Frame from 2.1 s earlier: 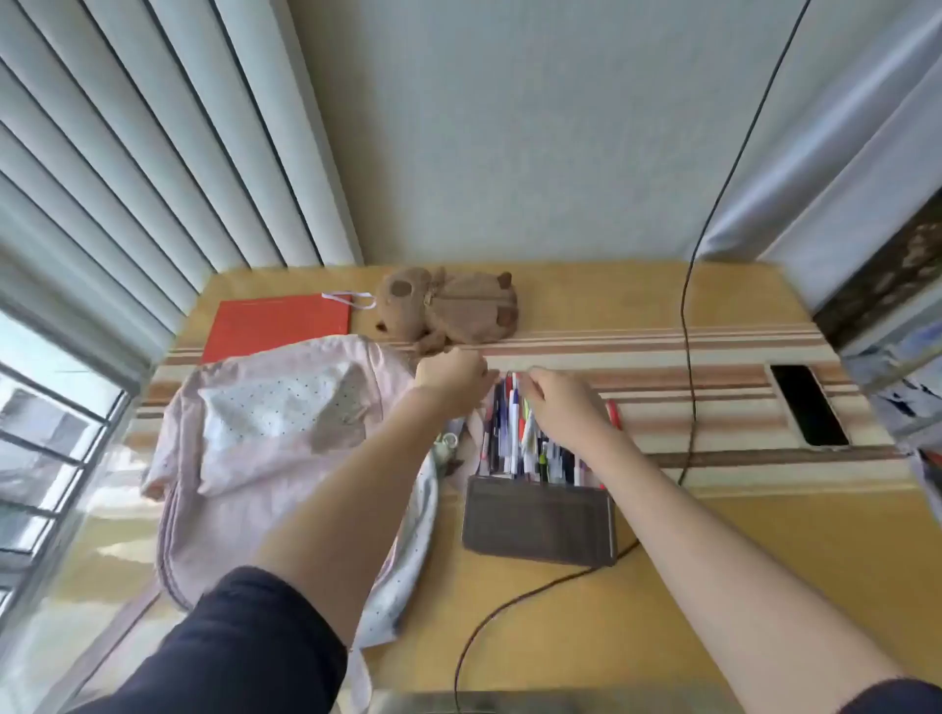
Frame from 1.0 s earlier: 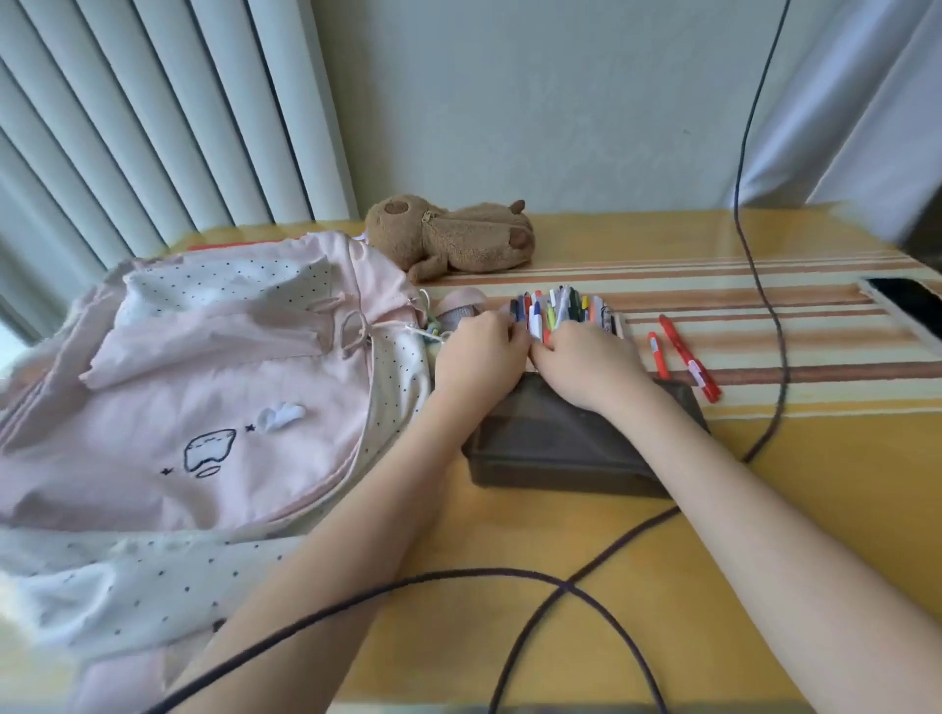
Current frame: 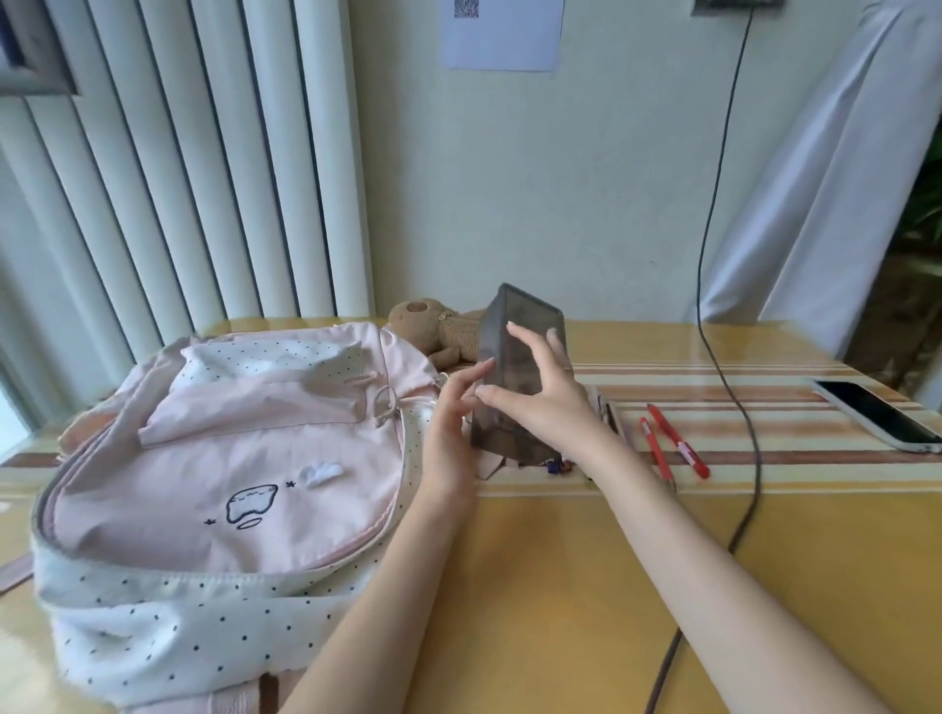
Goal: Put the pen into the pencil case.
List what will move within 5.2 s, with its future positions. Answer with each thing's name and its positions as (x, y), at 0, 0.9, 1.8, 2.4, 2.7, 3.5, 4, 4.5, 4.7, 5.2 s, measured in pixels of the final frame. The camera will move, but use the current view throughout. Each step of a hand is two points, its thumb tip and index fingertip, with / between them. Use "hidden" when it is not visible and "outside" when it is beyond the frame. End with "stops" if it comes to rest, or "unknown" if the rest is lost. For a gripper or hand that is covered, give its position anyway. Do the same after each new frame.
translucent gray pencil case: (518, 375) (468, 382) (515, 378) (483, 378) (502, 422) (478, 433) stops
bunch of red, orange and yellow pens: (652, 443) (652, 443) (652, 443) (652, 443) (652, 443) (621, 427) (602, 417) (617, 412) (619, 401) (560, 319)
left hand: (485, 405)/(494, 365) (501, 384)/(466, 381) (544, 418)/(488, 375) (485, 423)/(479, 347) (408, 346)/(442, 354) (417, 397)/(377, 354) (416, 396)/(385, 353) (416, 398)/(384, 357) (416, 398)/(384, 357) (423, 394)/(390, 356)
right hand: (473, 389)/(498, 321) (534, 374)/(521, 375) (568, 328)/(557, 321) (570, 366)/(544, 347) (574, 386)/(540, 385) (565, 411)/(620, 408) (589, 425)/(604, 421) (599, 391)/(603, 402) (598, 388)/(604, 391) (515, 308)/(532, 345)

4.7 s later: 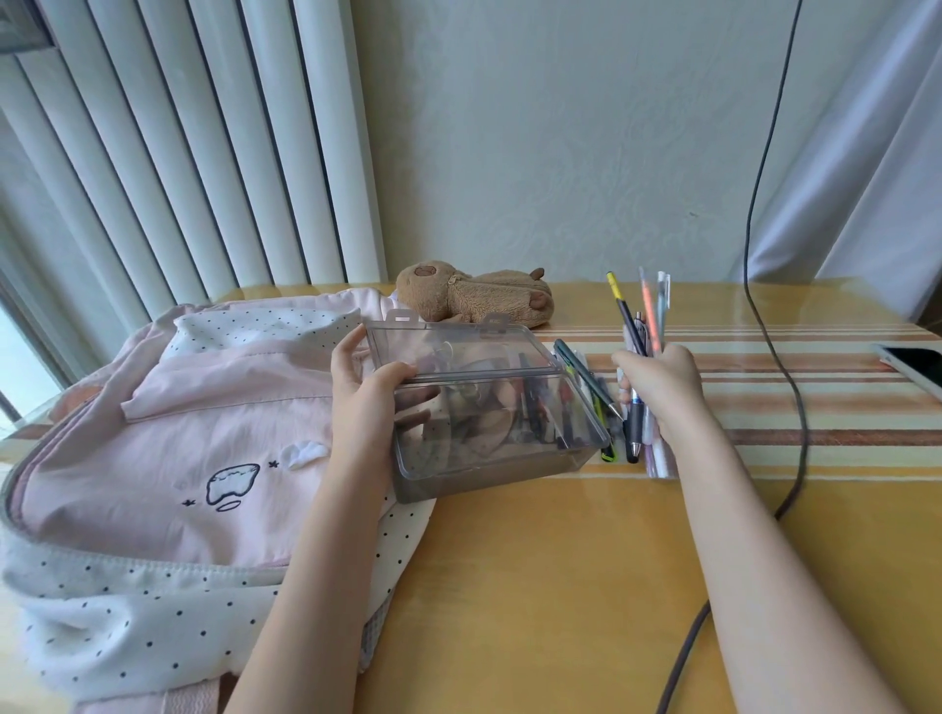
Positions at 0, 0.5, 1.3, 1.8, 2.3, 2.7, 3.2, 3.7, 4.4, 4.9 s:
translucent gray pencil case: (486, 409) (479, 411) (477, 415) (459, 403) (460, 404) (461, 404) (463, 404) (466, 404) (463, 410) (460, 403)
bunch of red, orange and yellow pens: (645, 372) (557, 275) (489, 439) (473, 422) (478, 421) (479, 422) (480, 424) (483, 426) hidden hidden
bunch of white, black and green pens: (589, 389) (589, 389) (589, 389) (589, 389) (619, 405) (611, 406) (649, 338) (635, 361) (484, 410) (492, 412)
left hand: (408, 371)/(375, 325) (416, 366)/(382, 324) (412, 367)/(377, 333) (387, 367)/(343, 337) (389, 369)/(345, 339) (391, 368)/(347, 339) (395, 368)/(348, 337) (400, 367)/(353, 336) (408, 370)/(374, 333) (387, 369)/(348, 350)
right hand: (619, 358)/(626, 361) (512, 265)/(530, 310) (501, 390)/(490, 394) (617, 370)/(675, 378) (580, 393)/(629, 367) (595, 397)/(617, 403) (626, 307)/(628, 311) (604, 321)/(610, 334) (452, 449)/(460, 400) (587, 397)/(610, 391)

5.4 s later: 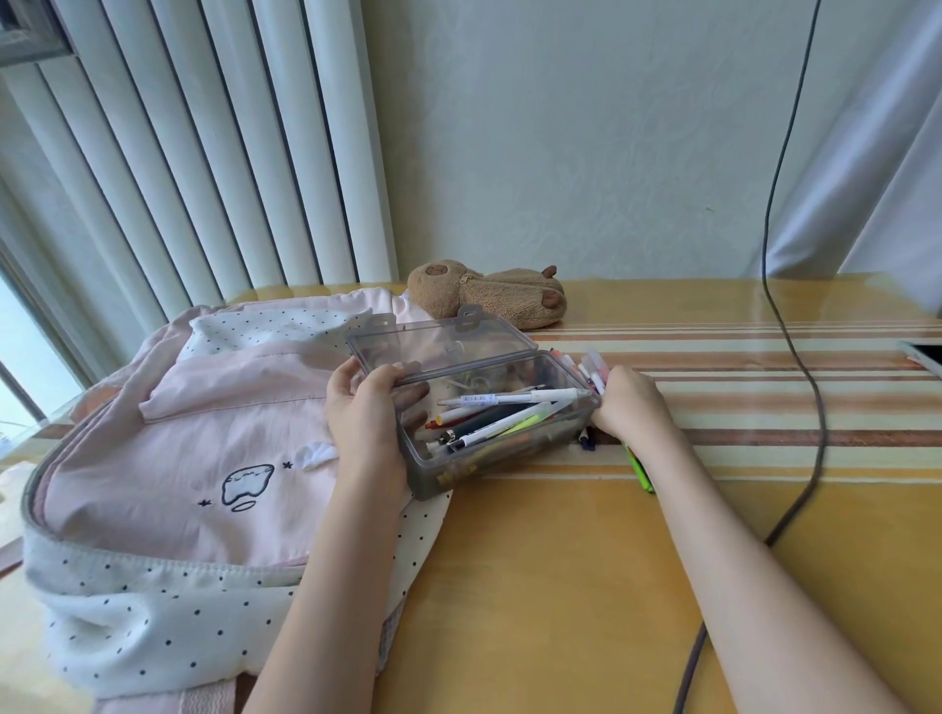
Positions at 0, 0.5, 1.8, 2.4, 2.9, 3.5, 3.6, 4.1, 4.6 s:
translucent gray pencil case: (474, 403) (475, 404) (473, 403) (469, 412) (471, 405) (473, 398) (472, 396) (467, 390) (415, 371)
bunch of white, black and green pens: (508, 414) (504, 415) (506, 417) (484, 428) hidden hidden hidden hidden hidden
bunch of red, white and lime pens: (615, 417) (624, 401) (636, 339) (475, 346) (469, 425) (469, 422) (463, 418) (452, 432) (439, 386)
left hand: (399, 370)/(363, 355) (399, 370)/(362, 351) (401, 372)/(373, 356) (405, 375)/(385, 359) (414, 375)/(391, 360) (424, 362)/(396, 355) (418, 363)/(396, 354) (393, 365)/(392, 350) (336, 374)/(336, 356)
right hand: (600, 402)/(613, 390) (602, 376)/(600, 375) (602, 313)/(609, 320) (446, 367)/(480, 379) (493, 428)/(472, 381) (433, 424)/(432, 385) (439, 428)/(433, 395) (479, 409)/(438, 411) (525, 379)/(569, 371)

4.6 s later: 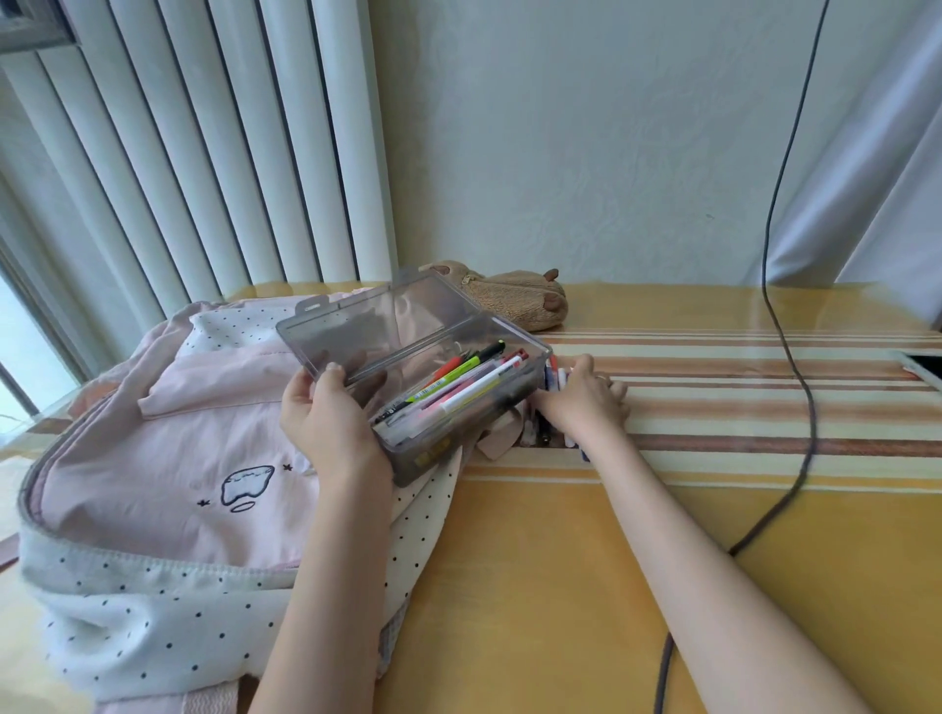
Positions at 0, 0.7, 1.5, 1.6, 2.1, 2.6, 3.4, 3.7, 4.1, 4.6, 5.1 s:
translucent gray pencil case: (419, 372) (433, 378) (454, 383) (456, 386) (450, 385) (424, 378) (424, 373) (427, 375) (427, 376) (432, 378) (505, 404)
bunch of red, white and lime pens: (449, 390) (459, 395) (476, 406) (480, 410) hidden hidden hidden hidden hidden hidden hidden
bunch of black, pink and white pens: (556, 395) (600, 362) (589, 299) (546, 287) (474, 405) (456, 392) (459, 393) (461, 394) (463, 395) (466, 396) (507, 429)
bunch of red and blue-capped pens: hidden (572, 442) (572, 442) (572, 442) (572, 442) (572, 442) (603, 338) (605, 316) (581, 364) (592, 367) (476, 346)
left hand: (340, 374)/(341, 356) (353, 374)/(355, 360) (376, 368)/(371, 350) (380, 368)/(380, 349) (379, 372)/(377, 353) (347, 377)/(343, 360) (349, 371)/(346, 350) (352, 371)/(349, 351) (354, 372)/(351, 352) (359, 370)/(356, 351) (429, 371)/(440, 359)
right hand: (528, 382)/(571, 375) (566, 341)/(575, 357) (554, 259)/(571, 313) (490, 266)/(533, 321) (462, 363)/(478, 378) (559, 373)/(597, 346) (592, 326)/(595, 319) (583, 301)/(610, 301) (555, 323)/(561, 302) (578, 310)/(578, 351) (459, 364)/(474, 358)

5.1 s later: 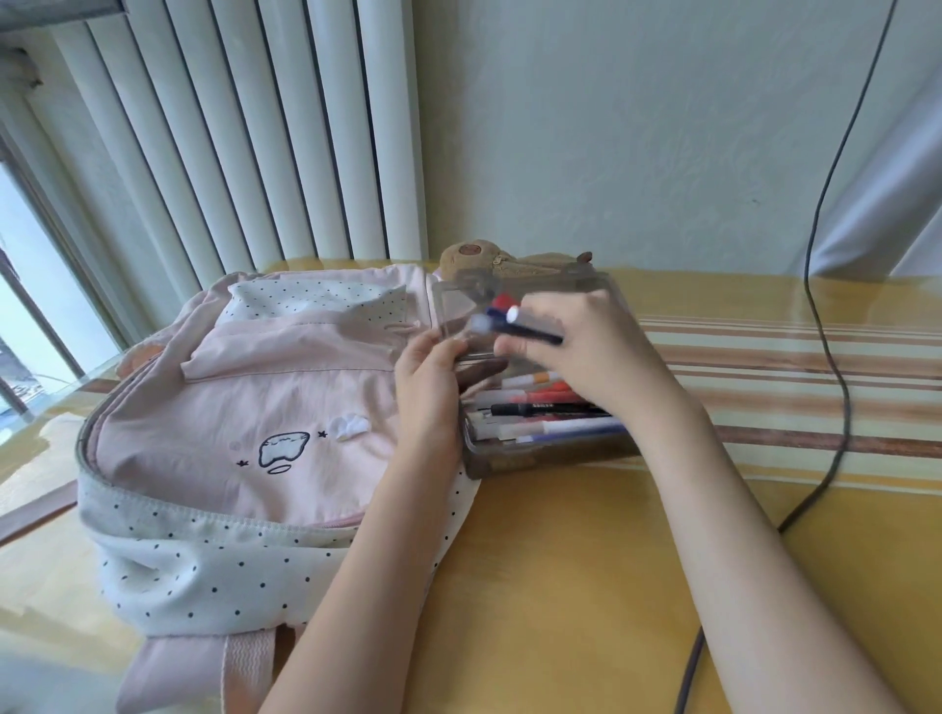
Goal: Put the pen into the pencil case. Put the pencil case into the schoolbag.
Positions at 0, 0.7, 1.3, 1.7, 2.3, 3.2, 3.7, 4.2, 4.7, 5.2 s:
translucent gray pencil case: (537, 383) (578, 400) (636, 411) (651, 442) (649, 446) (653, 448) (646, 450) (645, 441) (662, 435) (662, 435)
bunch of black, pink and white pens: (537, 408) (585, 433) (637, 441) hidden hidden hidden hidden hidden hidden hidden
bunch of red and blue-capped pens: (515, 319) (571, 405) (619, 414) hidden hidden hidden hidden hidden hidden hidden
left hand: (462, 346)/(473, 335) (511, 336)/(526, 347) (544, 338)/(576, 351) (551, 341)/(566, 400) (585, 389)/(591, 393) (616, 480)/(598, 399) (601, 422)/(611, 379) (626, 419)/(612, 366) (561, 450)/(547, 385) (410, 359)/(405, 360)
right hand: (493, 340)/(508, 335) (604, 366)/(616, 331) (658, 384)/(698, 323) (766, 346)/(739, 369) (748, 399)/(722, 381) (689, 469)/(707, 399) (668, 411)/(678, 360) (632, 407)/(634, 361) (627, 406)/(625, 367) (465, 361)/(425, 327)

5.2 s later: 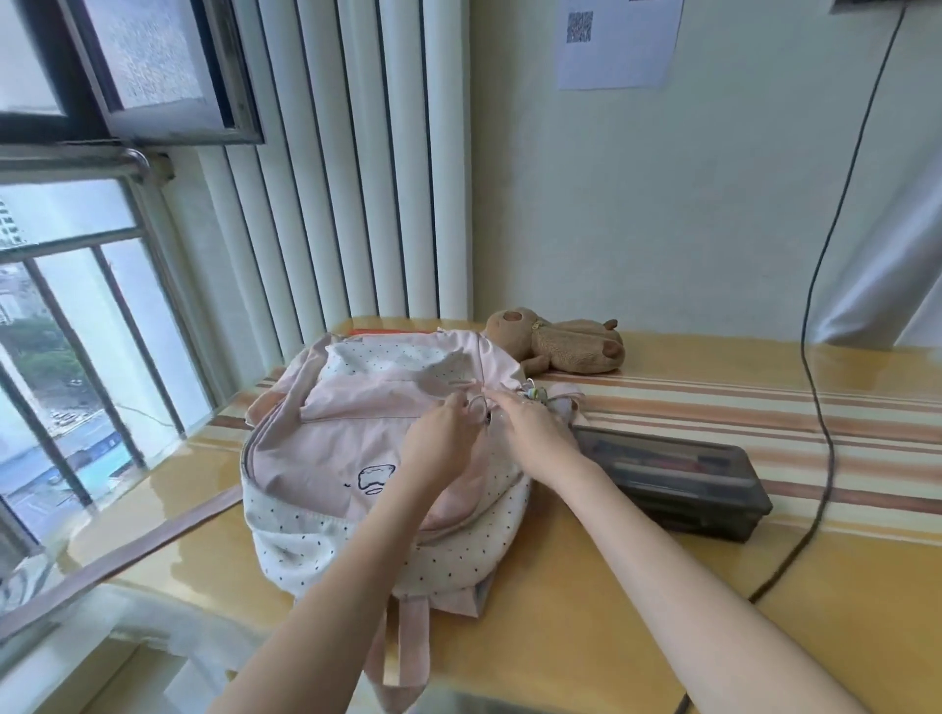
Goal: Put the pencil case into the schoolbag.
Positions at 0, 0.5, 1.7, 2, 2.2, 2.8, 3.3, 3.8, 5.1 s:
pink polka-dot schoolbag: (383, 464) (389, 478) (385, 475) (401, 470) (404, 468) (401, 464) (400, 464) (403, 465) (409, 470)
left hand: (473, 412)/(467, 411) (476, 430)/(466, 443) (447, 436)/(427, 468) (451, 439)/(411, 467) (406, 457)/(374, 496) (325, 415)/(298, 458) (227, 423)/(238, 460) (247, 393)/(222, 433) (389, 483)/(366, 475)
right hand: (514, 414)/(483, 386) (502, 403)/(504, 404) (483, 405)/(459, 401) (486, 399)/(484, 405) (497, 385)/(474, 393) (479, 398)/(480, 420) (426, 423)/(434, 448) (292, 531)/(335, 534) (379, 500)/(394, 518)

